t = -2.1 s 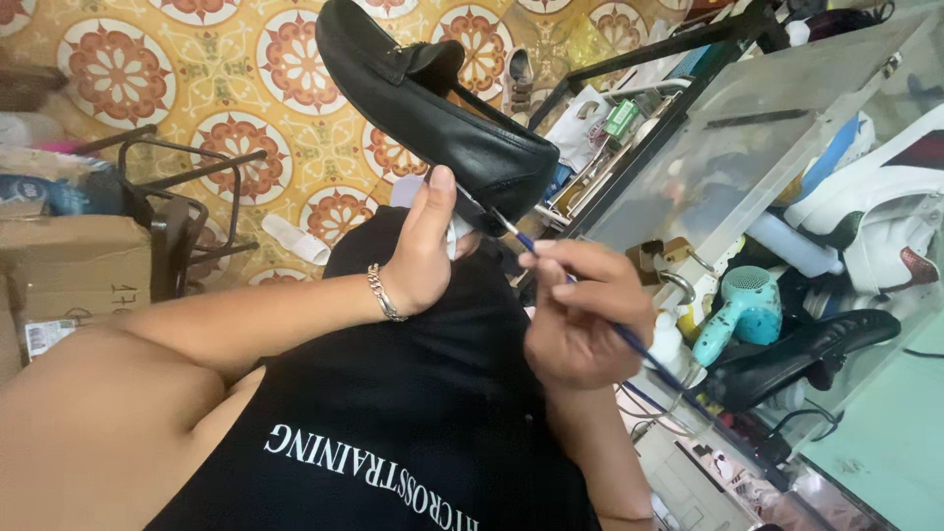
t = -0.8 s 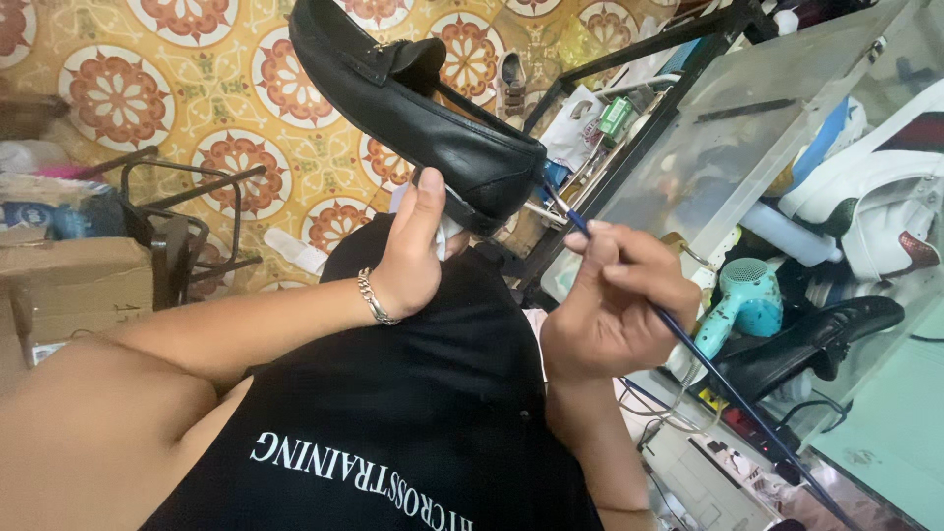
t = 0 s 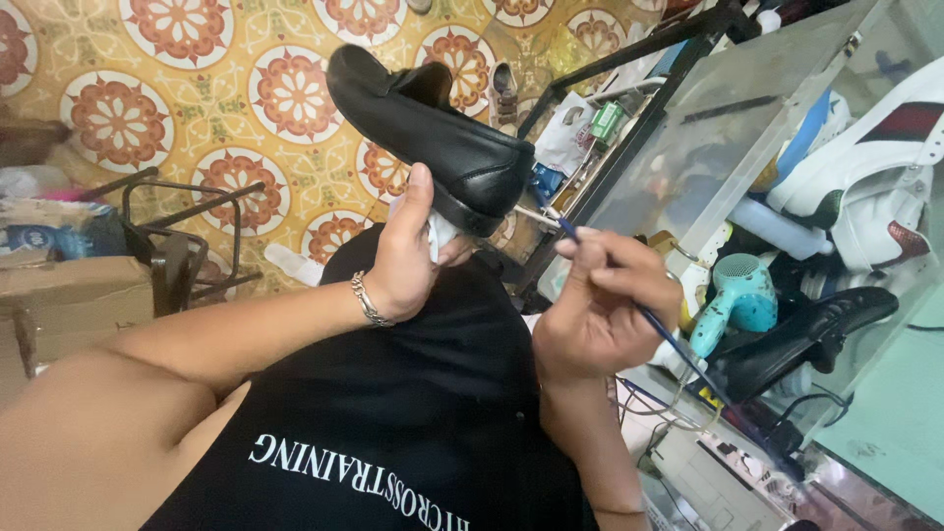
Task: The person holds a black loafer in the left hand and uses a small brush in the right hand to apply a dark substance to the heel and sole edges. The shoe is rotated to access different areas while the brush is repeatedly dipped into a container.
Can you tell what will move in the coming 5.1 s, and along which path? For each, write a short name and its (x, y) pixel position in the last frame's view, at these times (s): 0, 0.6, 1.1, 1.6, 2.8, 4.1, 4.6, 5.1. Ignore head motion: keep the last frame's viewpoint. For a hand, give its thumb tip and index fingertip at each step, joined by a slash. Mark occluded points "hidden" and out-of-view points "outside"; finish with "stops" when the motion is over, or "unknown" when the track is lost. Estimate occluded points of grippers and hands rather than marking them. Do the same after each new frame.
black leather loafer: (432, 137) (467, 163) (479, 161) (496, 157) (520, 155) outside outside outside
thin blue paintbrush: (658, 324) (652, 344) (668, 332) (675, 324) (665, 306) outside outside outside
small white cloth: (441, 235) (439, 240) (438, 235) (437, 238) (439, 243) (765, 101) (741, 98) (734, 97)
left hand: (420, 170)/(469, 208) (424, 162)/(491, 192) (429, 151)/(503, 175) (446, 161)/(511, 181) (442, 156)/(506, 190) (835, 35)/(854, 82) (793, 55)/(797, 77) (785, 60)/(772, 73)
right hand: (594, 240)/(597, 273) (574, 264)/(587, 304) (583, 248)/(602, 285) (578, 238)/(593, 277) (568, 217)/(593, 256) outside outside outside

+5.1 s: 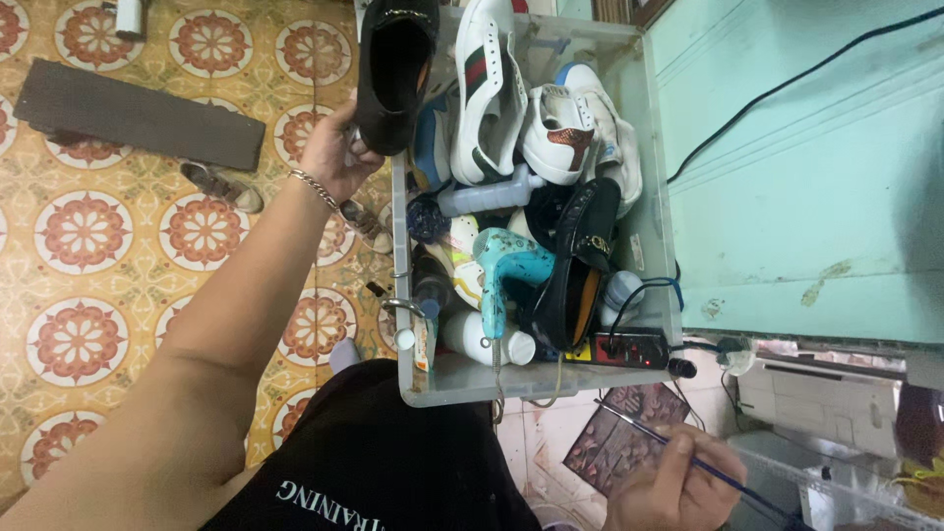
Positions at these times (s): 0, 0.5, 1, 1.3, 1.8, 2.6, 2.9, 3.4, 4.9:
black leather loafer: (395, 62) (428, 130) (428, 130) (428, 130) (428, 130) hidden hidden hidden hidden
black leather loafer: (577, 265) (577, 265) (582, 253) (575, 271) (534, 321) (386, 322) (323, 302) (292, 309) (459, 385)
thin blue paintbrush: (715, 472) (607, 342) (580, 298) (634, 248) (600, 273) (536, 347) (437, 340) (385, 329) (812, 420)
small white cloth: (354, 142) (353, 156) (339, 229) (389, 282) (459, 415) (322, 481) (301, 460) (239, 466) hidden
left hand: (359, 99)/(359, 111) (356, 107)/(365, 121) (353, 194)/(368, 197) (435, 276)/(444, 257) (494, 339)/(519, 418) (358, 425)/(360, 454) (301, 419)/(370, 357) (269, 411)/(311, 394) (518, 472)/(509, 400)
right hand: (683, 437)/(692, 446) (615, 356)/(614, 341) (563, 317)/(570, 319) (597, 287)/(607, 280) (555, 313)/(542, 307) (430, 443)/(462, 354) (358, 420)/(388, 349) (337, 412)/(369, 335) (747, 388)/(763, 371)

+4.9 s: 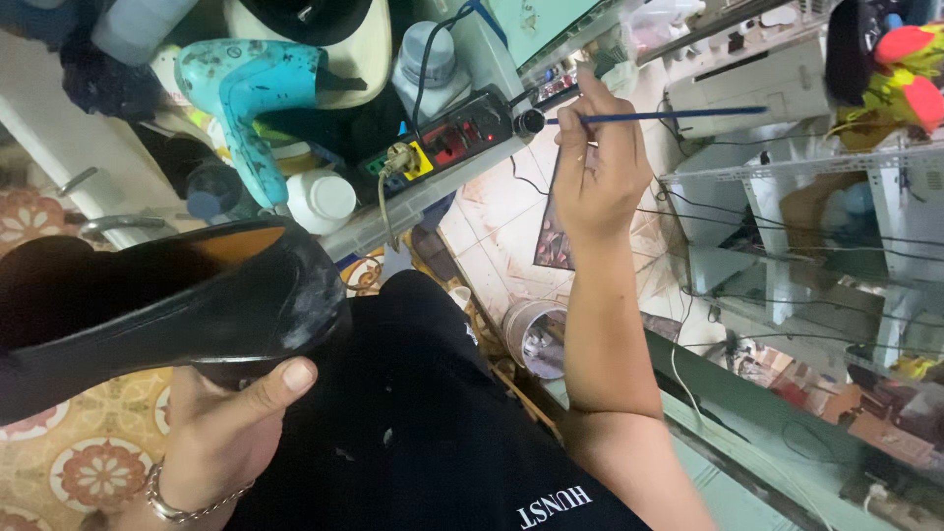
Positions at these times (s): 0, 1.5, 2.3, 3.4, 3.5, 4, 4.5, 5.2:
black leather loafer: (155, 313) (220, 293) (214, 364) (87, 391) (92, 390) (89, 382) stops
thin blue paintbrush: (656, 115) (688, 170) (613, 352) (571, 367) (563, 342) (566, 432) (580, 422) (556, 419)
left hand: (307, 368)/(275, 287) (371, 344)/(358, 292) (273, 469)/(333, 346) (300, 421)/(294, 342) (299, 426)/(275, 309) (319, 406)/(290, 302) (325, 406)/(308, 315) (329, 372)/(309, 294)
right hand: (575, 114)/(584, 79) (663, 153)/(675, 144) (499, 344)/(541, 338) (477, 348)/(521, 326) (498, 306)/(536, 308) (452, 405)/(493, 391) (502, 382)/(538, 375) (466, 377)/(511, 369)

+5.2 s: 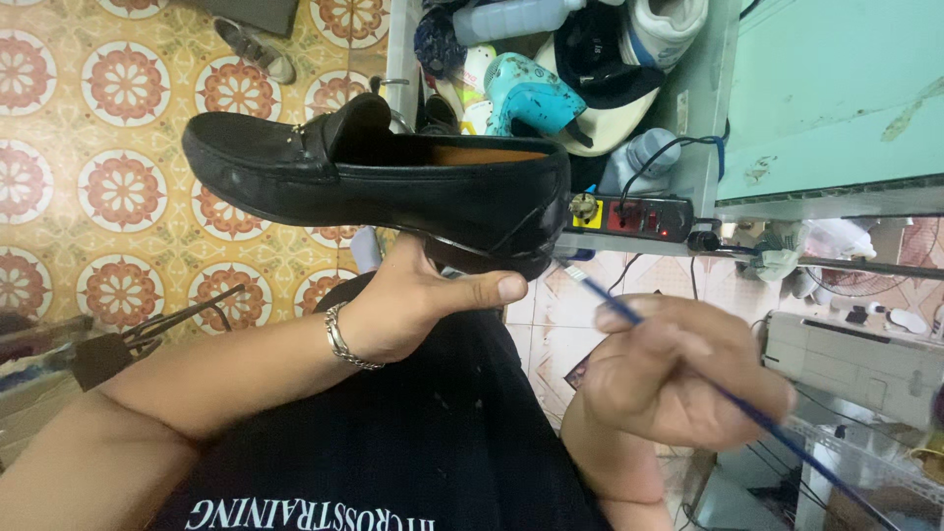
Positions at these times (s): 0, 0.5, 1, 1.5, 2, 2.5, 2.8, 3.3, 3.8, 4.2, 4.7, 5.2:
black leather loafer: (383, 181) (372, 181) (371, 178) (376, 177) (377, 176) (381, 182) (382, 186) (404, 192) (400, 182) (359, 166) (220, 157) (101, 135)
thin blue paintbrush: (730, 397) (699, 401) (709, 396) (731, 393) (730, 374) (690, 420) (731, 374) (742, 358) (728, 392) (705, 320) (548, 241) (337, 136)
left hand: (519, 284)/(525, 231) (523, 277)/(521, 237) (522, 275)/(523, 244) (511, 274)/(516, 216) (506, 277)/(510, 210) (496, 283)/(506, 227) (491, 287)/(492, 207) (462, 294)/(502, 217) (463, 284)/(495, 221) (403, 252)/(486, 223) (256, 235)/(282, 238) (117, 213)/(202, 162)
right hand: (677, 327)/(702, 348) (643, 328)/(681, 351) (619, 320)/(660, 341) (661, 333)/(680, 337) (679, 307)/(702, 332) (614, 353)/(640, 367) (679, 303)/(698, 328) (699, 297)/(709, 322) (651, 320)/(674, 335) (625, 247)/(646, 271) (430, 185)/(464, 203) (251, 120)/(307, 120)

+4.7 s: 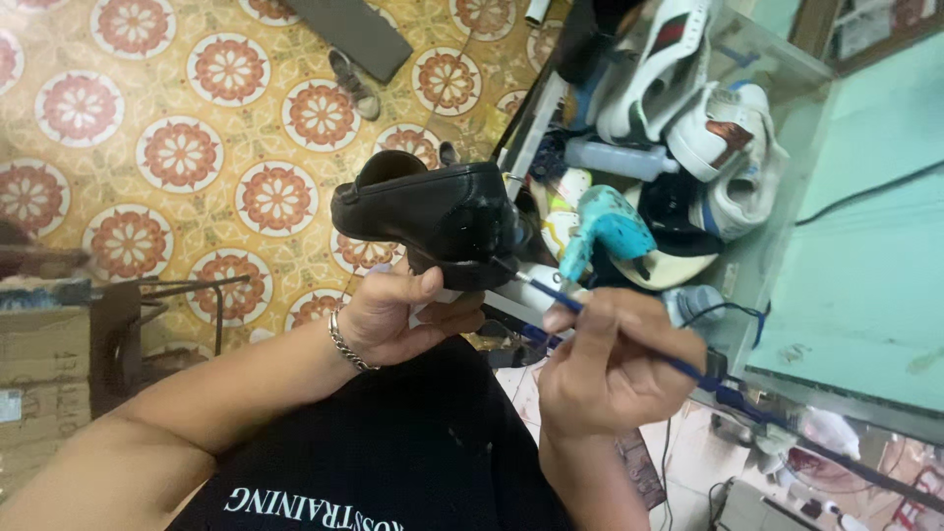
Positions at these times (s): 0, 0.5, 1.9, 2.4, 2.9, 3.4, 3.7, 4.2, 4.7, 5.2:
black leather loafer: (431, 214) (342, 164) (268, 70) (260, 65) (254, 67) (257, 77) (245, 71) (243, 72) (255, 73) (276, 90)
thin blue paintbrush: (701, 379) (582, 254) (324, 110) (317, 51) (324, 41) (387, 45) (392, 47) (398, 54) (368, 47) (373, 65)
left hand: (438, 283)/(440, 288) (331, 226)/(401, 207) (258, 151)/(335, 122) (247, 146)/(329, 121) (234, 147)/(319, 124) (201, 134)/(322, 126) (182, 127)/(314, 113) (177, 132)/(301, 120) (202, 128)/(313, 121) (239, 155)/(322, 139)
right hand: (607, 300)/(631, 324) (506, 214)/(546, 228) (305, 81)/(320, 93) (288, 33)/(309, 46) (284, 29)/(312, 46) (347, 24)/(370, 39) (345, 28)/(374, 47) (350, 37)/(375, 54) (322, 28)/(363, 57) (348, 29)/(365, 50)

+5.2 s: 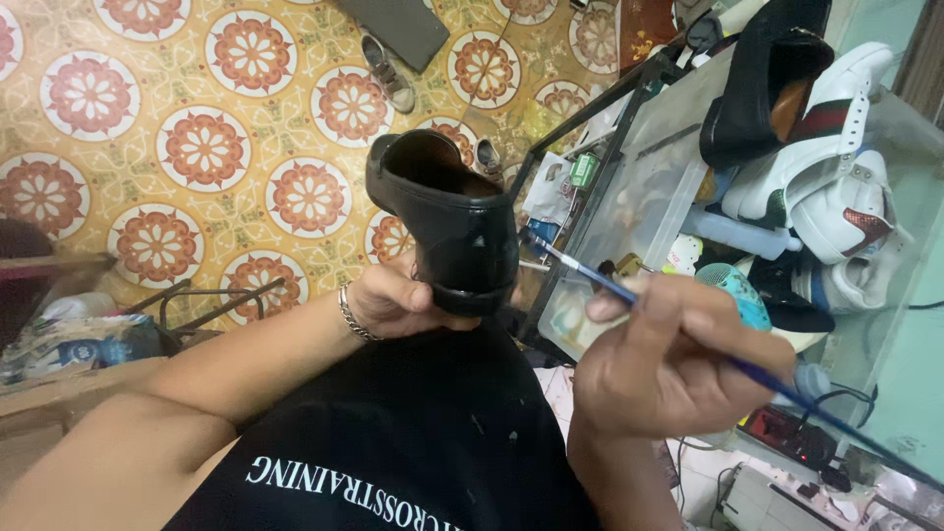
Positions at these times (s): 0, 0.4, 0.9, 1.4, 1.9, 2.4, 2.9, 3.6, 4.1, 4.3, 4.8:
black leather loafer: (447, 218) (439, 212) (436, 206) (438, 209) (443, 230) (442, 232) (439, 222) (432, 213) (420, 202) (406, 199) (401, 197)
thin blue paintbrush: (730, 361) (699, 389) (709, 388) (716, 353) (703, 327) (683, 312) (681, 363) (652, 392) (678, 376) (666, 371) (635, 367)
left hand: (421, 301)/(487, 263) (438, 302)/(477, 266) (454, 296)/(491, 257) (441, 293)/(473, 262) (406, 314)/(493, 271) (395, 302)/(487, 267) (407, 293)/(465, 264) (429, 290)/(483, 246) (461, 282)/(474, 259) (473, 281)/(493, 235) (480, 280)/(493, 241)
right hand: (665, 282)/(706, 330) (607, 306)/(654, 345) (616, 300)/(667, 343) (644, 272)/(677, 321) (626, 286)/(656, 308) (619, 274)/(650, 296) (613, 311)/(651, 344) (571, 328)/(614, 357) (616, 296)/(646, 338) (592, 287)/(624, 326) (551, 298)/(586, 323)

